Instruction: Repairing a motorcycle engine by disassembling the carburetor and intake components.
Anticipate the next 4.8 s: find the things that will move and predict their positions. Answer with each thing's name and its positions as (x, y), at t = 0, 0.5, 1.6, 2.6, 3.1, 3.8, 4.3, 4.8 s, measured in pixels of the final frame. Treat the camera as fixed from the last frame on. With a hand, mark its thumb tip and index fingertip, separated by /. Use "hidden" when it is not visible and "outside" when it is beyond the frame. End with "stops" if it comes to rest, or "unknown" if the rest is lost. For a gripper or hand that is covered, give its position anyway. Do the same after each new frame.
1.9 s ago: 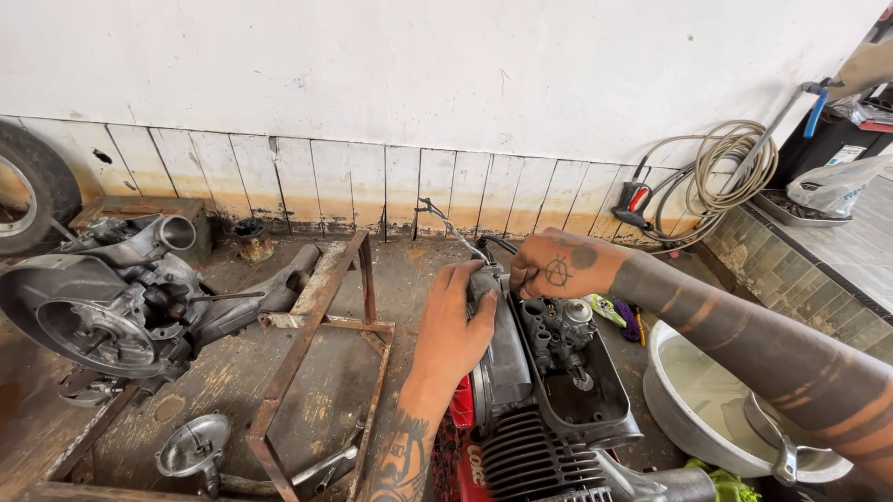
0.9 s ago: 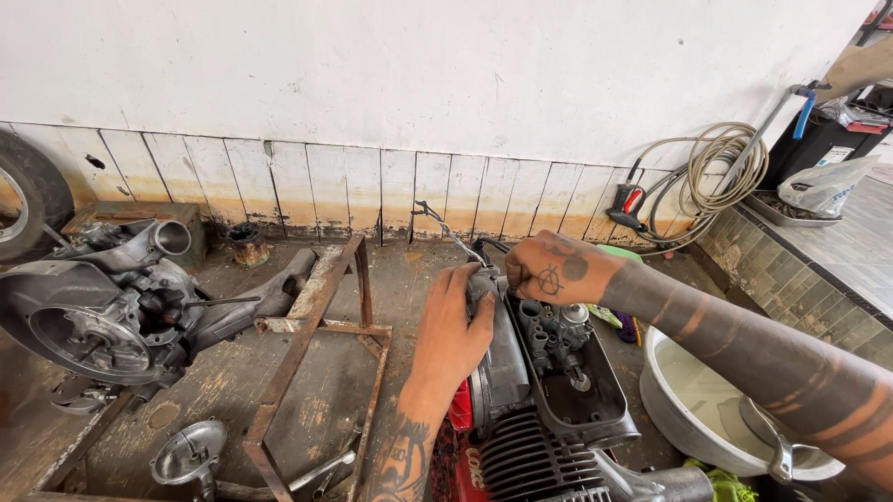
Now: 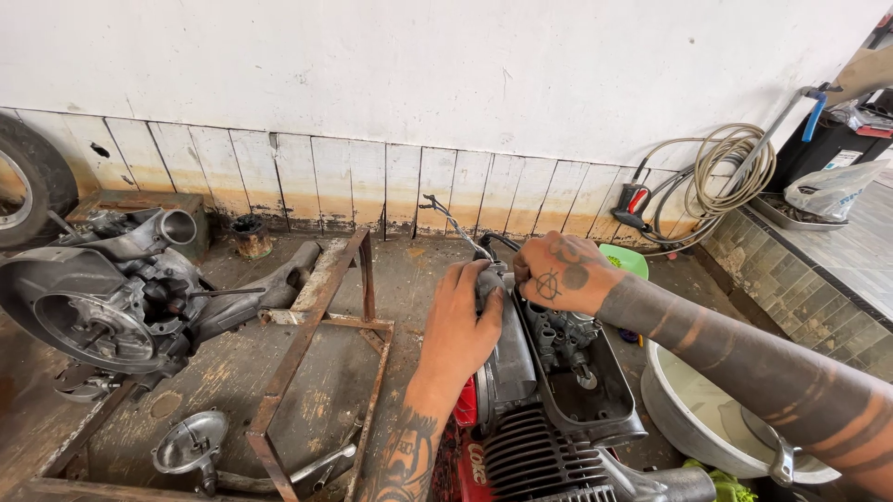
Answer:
left hand: (499, 294)/(490, 263) (497, 296)/(492, 270) (496, 296)/(493, 268) (495, 304)/(494, 278) stops
right hand: (526, 283)/(531, 283) (529, 262)/(534, 260) (552, 298)/(532, 293) (534, 294)/(530, 296) (532, 288)/(529, 290) (533, 293)/(530, 291) (528, 282)/(532, 278) (547, 366)/(540, 290)

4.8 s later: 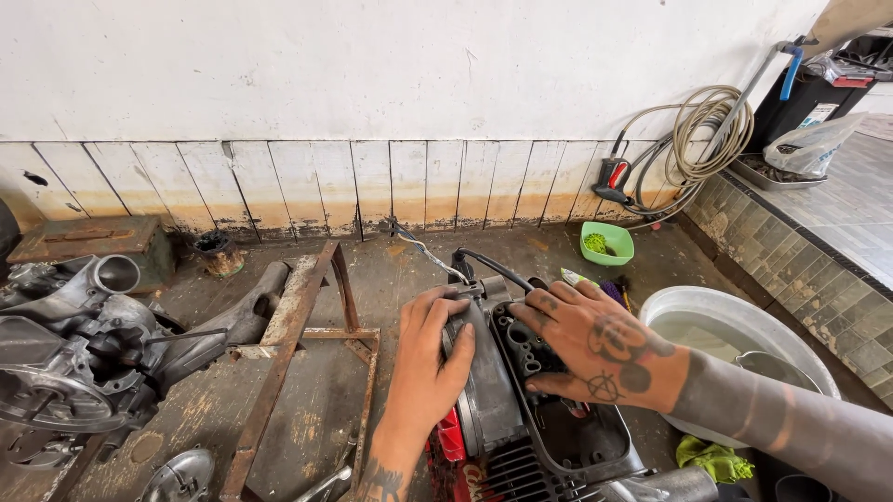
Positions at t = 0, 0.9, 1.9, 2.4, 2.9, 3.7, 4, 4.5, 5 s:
right hand: (532, 385)/(518, 304) (534, 378)/(502, 313) (528, 379)/(510, 323) (534, 384)/(507, 324) (537, 376)/(515, 334) (534, 388)/(517, 313) (537, 389)/(520, 313) (540, 384)/(527, 315) (531, 376)/(510, 314)

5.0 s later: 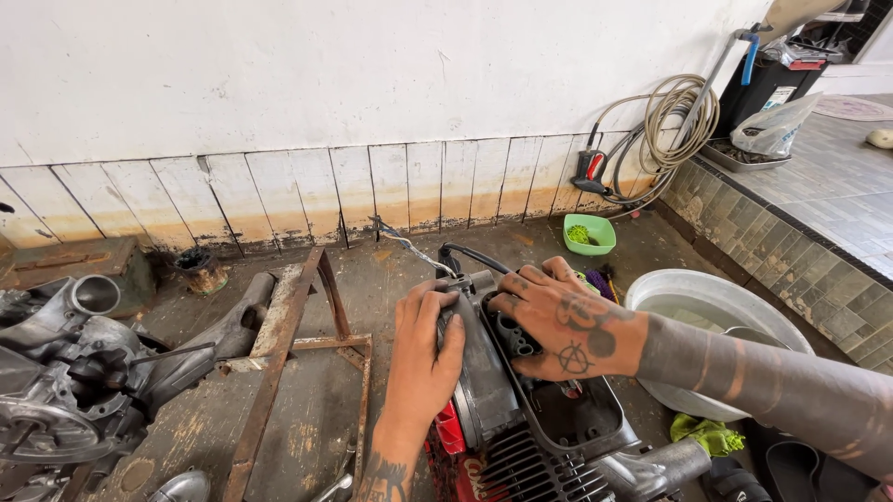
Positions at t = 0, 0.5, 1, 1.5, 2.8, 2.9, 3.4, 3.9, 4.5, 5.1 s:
grey metal carburetor: (529, 342) (530, 341) (535, 354) (548, 360) (538, 362) (541, 359) (545, 357) (543, 347) stops
left hand: (459, 323)/(458, 302) (459, 323)/(457, 301) (463, 320)/(472, 301) (481, 326)/(490, 308) (478, 330)/(485, 310) (479, 331)/(488, 311) (477, 333)/(486, 299) (474, 334)/(470, 276) stops
right hand: (520, 362)/(496, 303) (510, 349)/(504, 318) (551, 383)/(511, 306) (558, 403)/(501, 311) (569, 404)/(497, 308) (568, 404)/(501, 305) (572, 403)/(503, 305) (520, 360)/(504, 310) (558, 377)/(501, 312) (537, 386)/(505, 307)

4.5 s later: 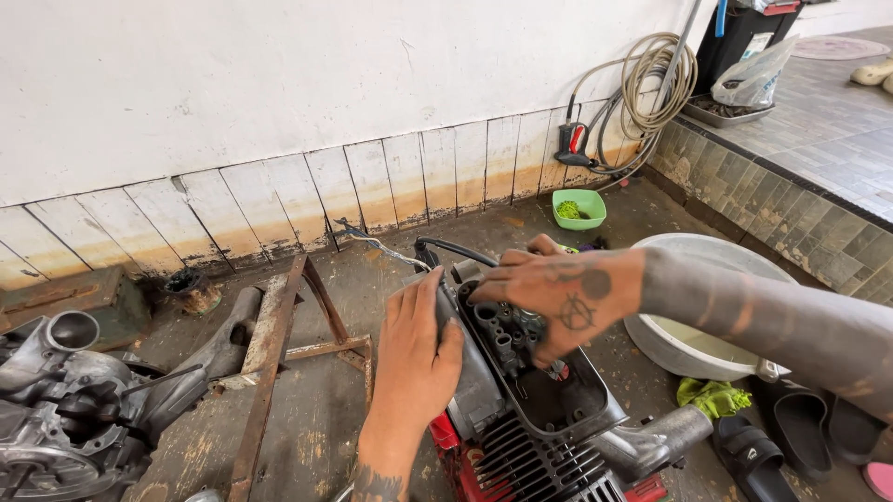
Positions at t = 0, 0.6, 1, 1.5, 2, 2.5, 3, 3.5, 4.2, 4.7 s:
left hand: (453, 326)/(440, 270) (454, 325)/(442, 270) (454, 326)/(443, 270) (455, 325)/(467, 293) (464, 324)/(467, 322) (457, 332)/(472, 305) (453, 335)/(444, 288) (452, 337)/(444, 281) (454, 342)/(441, 276) (451, 340)/(437, 273)
right hand: (540, 358)/(477, 301) (521, 369)/(481, 295) (500, 354)/(503, 287) (504, 350)/(488, 295) (499, 363)/(492, 296) (489, 355)/(495, 292) (462, 292)/(475, 264) (467, 295)/(480, 279) (461, 292)/(480, 285) (474, 294)/(485, 290)

